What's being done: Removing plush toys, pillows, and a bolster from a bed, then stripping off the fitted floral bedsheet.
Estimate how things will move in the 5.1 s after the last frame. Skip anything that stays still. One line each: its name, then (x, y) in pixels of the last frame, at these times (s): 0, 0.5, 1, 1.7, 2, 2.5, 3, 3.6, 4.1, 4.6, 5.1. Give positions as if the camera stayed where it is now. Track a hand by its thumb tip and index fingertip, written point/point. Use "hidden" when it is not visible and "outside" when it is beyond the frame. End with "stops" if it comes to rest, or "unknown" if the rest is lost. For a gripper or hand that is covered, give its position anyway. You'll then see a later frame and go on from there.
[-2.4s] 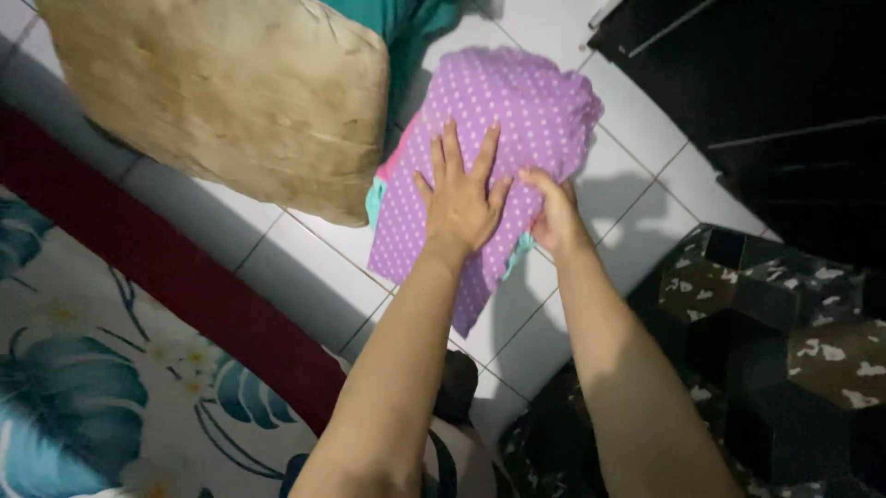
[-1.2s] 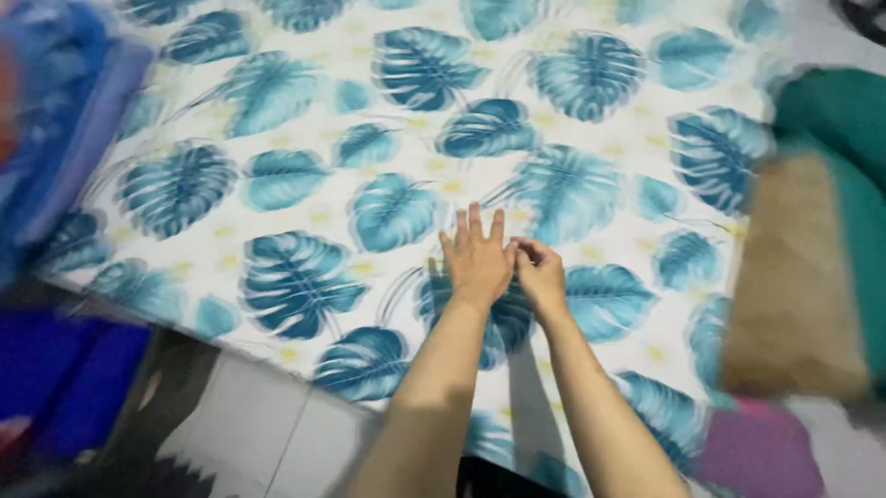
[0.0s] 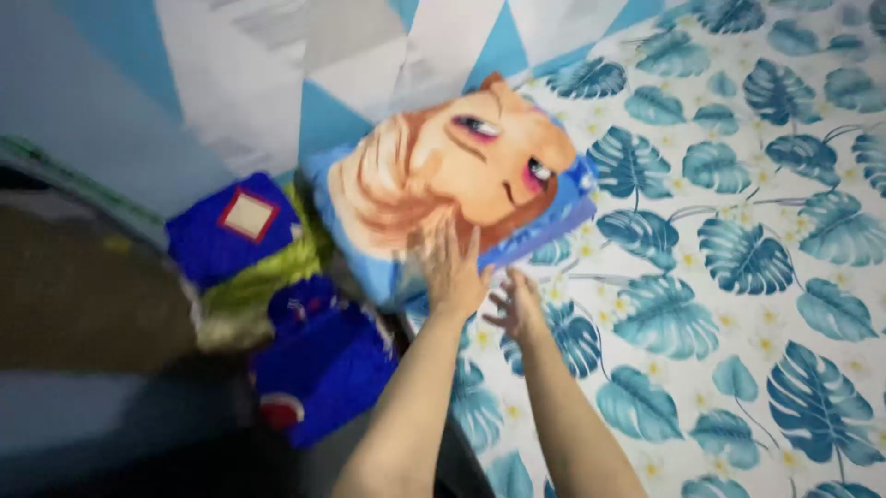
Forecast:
folded cartoon-face blanket: (450, 187) (450, 187) (446, 192) (518, 270) (579, 361) outside outside outside outside outside outside
left hand: (492, 264)/(475, 221) (482, 227)/(473, 186) (484, 230)/(475, 195) (563, 321)/(562, 278) (642, 442)/(647, 394) outside outside outside outside outside outside
right hand: (511, 266)/(513, 269) (500, 239)/(516, 256) (499, 230)/(503, 230) (584, 323)/(597, 317) (654, 434)/(655, 430) outside outside outside outside outside outside

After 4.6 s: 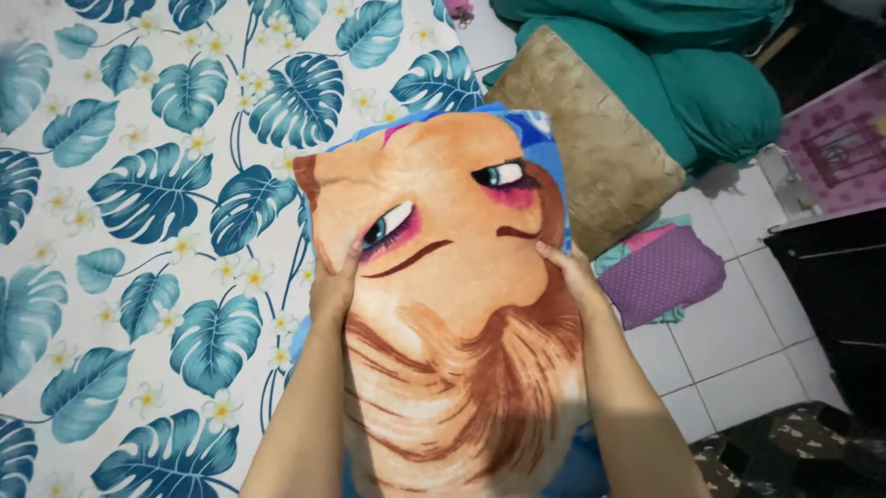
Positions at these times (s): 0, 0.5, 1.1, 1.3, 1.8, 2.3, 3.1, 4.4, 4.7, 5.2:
folded cartoon-face blanket: (446, 304) (458, 289) (651, 284) (679, 294) (718, 288) (697, 277) (697, 277) hidden hidden hidden
fitted floral bedsheet: (159, 221) (159, 221) (159, 221) (159, 221) (159, 221) (159, 221) (159, 221) (327, 278) (335, 258) (333, 254)
left hand: (364, 247)/(313, 240) (360, 238)/(324, 238) (615, 201)/(541, 186) (683, 217)/(621, 192) (722, 287)/(691, 251) (638, 245)/(611, 210) (376, 410)/(339, 395) (276, 476)/(278, 480) (250, 476)/(280, 475) (253, 470)/(274, 470)
right hand: (543, 243)/(541, 231) (551, 251)/(549, 238) (768, 254)/(744, 247) (762, 273)/(784, 267) (707, 292)/(718, 265) (641, 269)/(635, 256) (401, 418)/(376, 384) (314, 482)/(288, 463) (320, 470)/(321, 463) (321, 470)/(327, 461)

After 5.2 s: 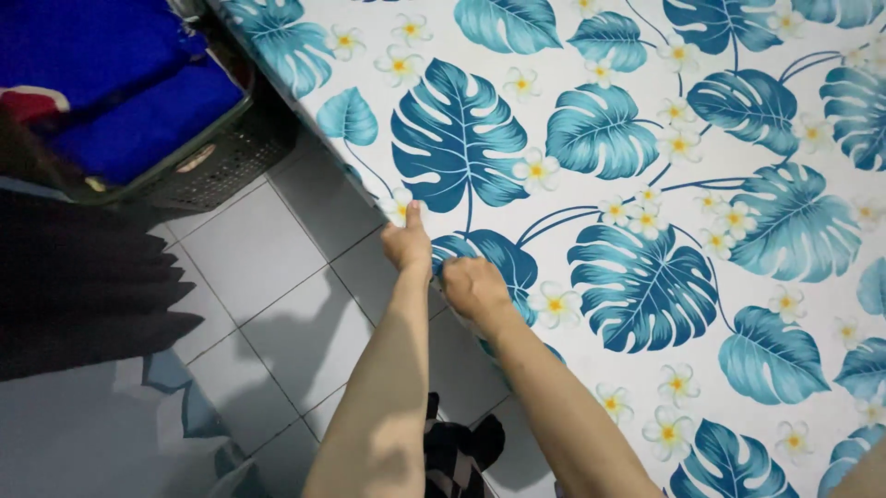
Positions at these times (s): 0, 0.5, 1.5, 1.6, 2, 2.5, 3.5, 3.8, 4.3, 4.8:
green laundry basket of linens: (138, 97) (138, 97) (138, 97) (138, 97) (138, 97) (138, 97) (186, 40) (168, 52) (170, 83) (180, 162)
fitted floral bedsheet: (637, 194) (647, 162) (636, 113) (631, 92) (573, 92) stops
left hand: (415, 200)/(409, 218) (422, 211)/(424, 220) (419, 212)/(388, 226) (416, 207)/(383, 218) (308, 171)/(265, 152) (161, 161)/(130, 132) (198, 102)/(196, 90) (187, 117)/(183, 110) (200, 191)/(202, 175) (236, 283)/(237, 268)
right hand: (450, 274)/(455, 275) (459, 289)/(463, 285) (459, 270)/(467, 263) (458, 258)/(462, 244) (338, 205)/(318, 154) (226, 151)/(216, 110) (228, 83)/(225, 75) (206, 107)/(204, 99) (218, 168)/(220, 165) (245, 263)/(239, 261)

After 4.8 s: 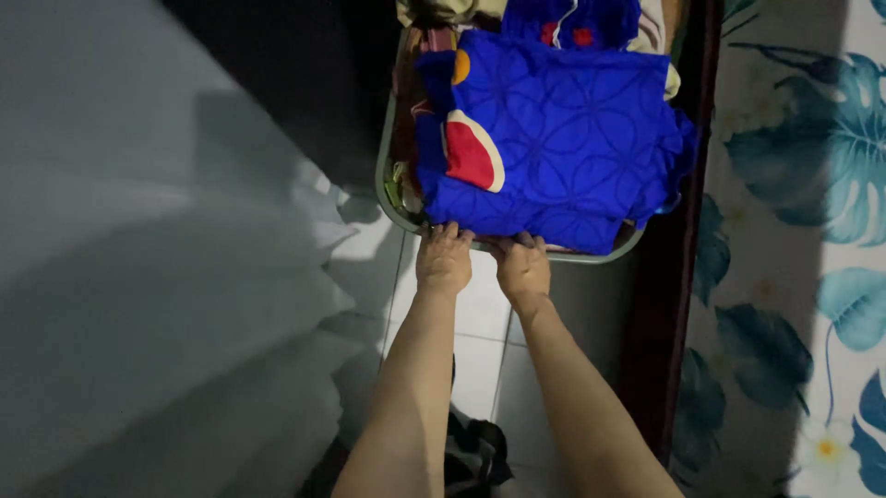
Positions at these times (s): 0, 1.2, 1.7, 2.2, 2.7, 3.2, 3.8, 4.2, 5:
green laundry basket of linens: (533, 118) (472, 235) (466, 214) (445, 219) (384, 201) (412, 187) stops
fitted floral bedsheet: (796, 249) (796, 249) (796, 249) (796, 249) (796, 249) (796, 249) (796, 249) (796, 249) outside
left hand: (462, 250)/(467, 233) (419, 386)/(418, 373) (590, 382)/(602, 363) (556, 325)/(551, 305) (505, 288)/(504, 266) (617, 434)/(651, 380) outside outside outside
right hand: (491, 247)/(484, 238) (583, 361)/(585, 357) (570, 325)/(561, 308) (559, 318)/(557, 301) (514, 306)/(514, 291) (695, 465)/(714, 417) outside outside outside

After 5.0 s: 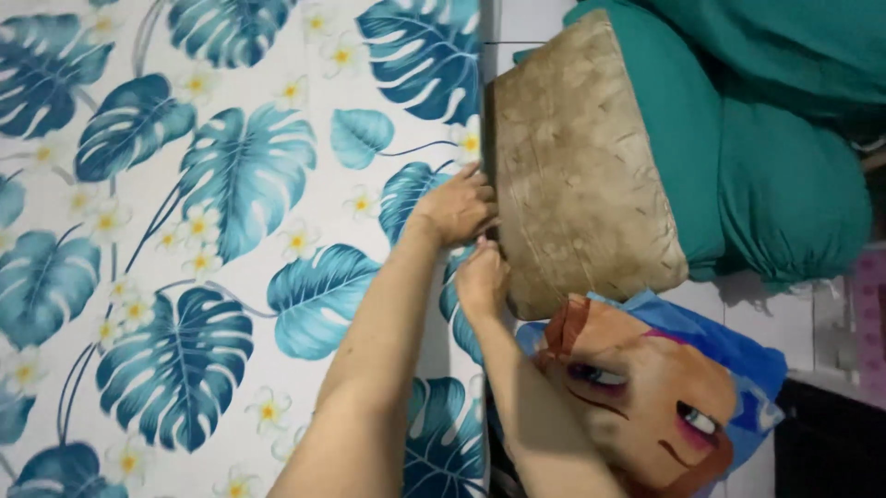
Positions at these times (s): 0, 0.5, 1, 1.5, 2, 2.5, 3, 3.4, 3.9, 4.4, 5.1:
fitted floral bedsheet: (221, 235) (235, 211) (236, 210) (231, 200) (144, 231) (114, 265) (177, 296) (181, 325) (261, 332) (355, 344) (431, 360)
left hand: (492, 225)/(483, 219) (523, 205)/(483, 208) (534, 208)/(502, 214) (533, 239)/(507, 237) (444, 271)/(441, 232) (411, 358)/(389, 317) (457, 396)/(424, 346) (486, 419)/(460, 394) (528, 394)/(519, 361) (522, 430)/(514, 416) (436, 458)/(433, 433)
right hand: (480, 241)/(479, 247) (490, 228)/(482, 245) (496, 242)/(495, 260) (498, 267)/(498, 281) (495, 272)/(509, 266) (481, 293)/(508, 258) (508, 325)/(523, 338) (499, 359)/(522, 372) (523, 348)/(514, 339) (521, 378)/(512, 360) (496, 385)/(476, 396)

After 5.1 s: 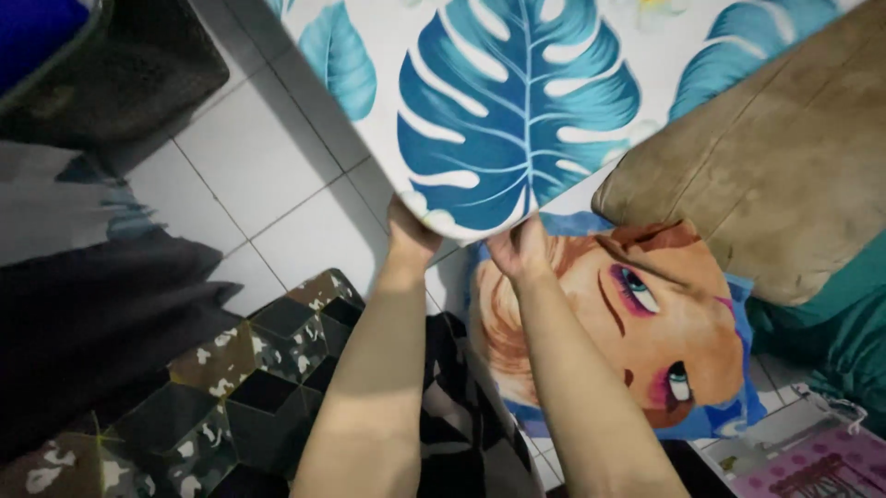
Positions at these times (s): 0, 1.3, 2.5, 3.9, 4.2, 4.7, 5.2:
fitted floral bedsheet: (519, 97) outside outside outside outside outside outside
dark pink mattress: hidden (467, 194) (525, 125) (509, 156) stops
left hand: (410, 181)/(428, 165) (419, 138)/(423, 135) (313, 4)/(327, 36) outside outside outside outside
right hand: (522, 190)/(495, 180) (540, 143)/(519, 141) (365, 90)/(378, 92) (620, 55)/(635, 46) (693, 73)/(705, 81) (685, 119)/(672, 136) (774, 64)/(793, 56)

